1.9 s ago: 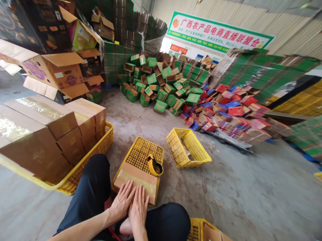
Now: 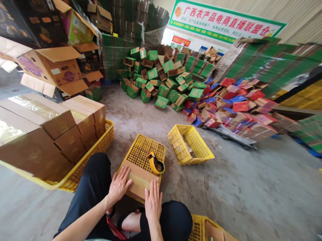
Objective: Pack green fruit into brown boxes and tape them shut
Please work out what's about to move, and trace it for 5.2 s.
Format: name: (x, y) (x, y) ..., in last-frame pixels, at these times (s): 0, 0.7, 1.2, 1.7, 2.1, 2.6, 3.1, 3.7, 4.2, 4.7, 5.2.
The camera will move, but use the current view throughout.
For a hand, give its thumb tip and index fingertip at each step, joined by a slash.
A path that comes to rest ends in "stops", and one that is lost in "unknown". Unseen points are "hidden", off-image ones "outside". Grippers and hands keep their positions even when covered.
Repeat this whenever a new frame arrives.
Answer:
brown cardboard box: (140, 181) (138, 181) (136, 171) (149, 180) (153, 183) (153, 185) (152, 184) (153, 181) stops
right hand: (146, 190)/(152, 181) (151, 185)/(158, 181) (146, 182)/(149, 176) unknown

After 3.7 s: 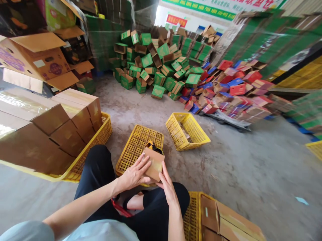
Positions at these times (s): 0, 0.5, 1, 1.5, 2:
left hand: (150, 181)/(152, 161) (151, 181)/(151, 161) (154, 180)/(152, 160) (156, 178)/(152, 157) (140, 186)/(138, 162)
right hand: (161, 170)/(163, 161) (156, 169)/(159, 161) (155, 168)/(157, 160) (154, 168)/(155, 160) (156, 170)/(161, 161)

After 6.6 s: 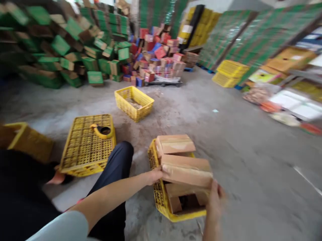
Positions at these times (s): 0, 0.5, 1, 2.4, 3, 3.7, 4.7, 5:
brown cardboard box: (187, 172) (116, 150) (37, 138) (56, 141) (64, 142) stops
left hand: (168, 179)/(168, 170) (109, 148)/(116, 129) (40, 151)/(44, 138) (58, 156)/(60, 153) (69, 165)/(71, 148) (71, 161)/(76, 146) (68, 147)/(56, 139) (71, 148)/(52, 141)
right hand: (211, 179)/(208, 179) (154, 157)/(174, 149) (88, 137)/(104, 131) unknown

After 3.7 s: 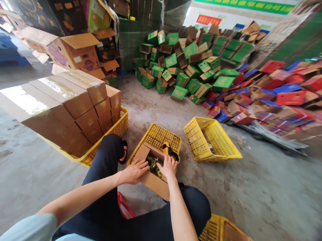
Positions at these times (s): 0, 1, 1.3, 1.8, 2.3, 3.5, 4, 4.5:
left hand: (140, 178)/(150, 167) (144, 162)/(140, 147) (145, 164)/(138, 148) (144, 166)/(136, 149) (144, 174)/(138, 149) (152, 171)/(155, 169) (155, 163)/(155, 163) (151, 164)/(156, 161)
right hand: (160, 163)/(165, 154) (160, 163)/(166, 153) (165, 165)/(168, 151) (186, 179)/(183, 168) (167, 174)/(175, 169) (167, 175)/(164, 168) (165, 172)/(162, 168) (160, 169)/(157, 164)

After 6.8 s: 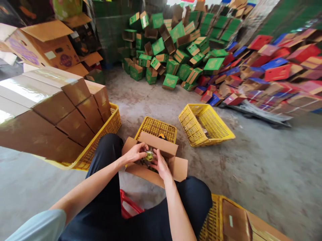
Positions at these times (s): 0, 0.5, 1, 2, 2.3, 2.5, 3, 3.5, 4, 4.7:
left hand: (147, 154)/(147, 152) (149, 158)/(147, 153) (144, 149)/(141, 151) (147, 157)/(146, 146) (146, 154)/(147, 151) (145, 157)/(147, 151) (145, 153)/(149, 147) (147, 159)/(151, 159) (146, 156)/(150, 158) (147, 162)/(152, 154)
right hand: (157, 149)/(150, 149) (159, 163)/(160, 157) (161, 158)/(161, 159) (154, 161)/(158, 152) (153, 161)/(156, 152) (155, 160)/(155, 154) (160, 157)/(159, 155) (162, 157)/(161, 156) (162, 157)/(160, 156) (159, 159)/(160, 155)

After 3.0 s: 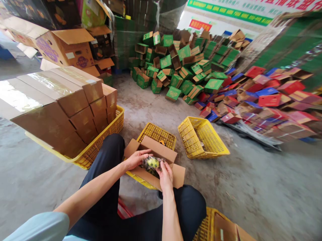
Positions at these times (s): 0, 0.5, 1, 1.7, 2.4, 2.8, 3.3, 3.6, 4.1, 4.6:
left hand: (149, 155)/(152, 150) (150, 161)/(153, 161) (149, 158)/(151, 161) (150, 164)/(154, 157) (150, 160)/(150, 159) (150, 169)/(153, 156) (151, 162)/(151, 157) (151, 164)/(150, 160) (151, 165)/(152, 159) (151, 162)/(151, 158)

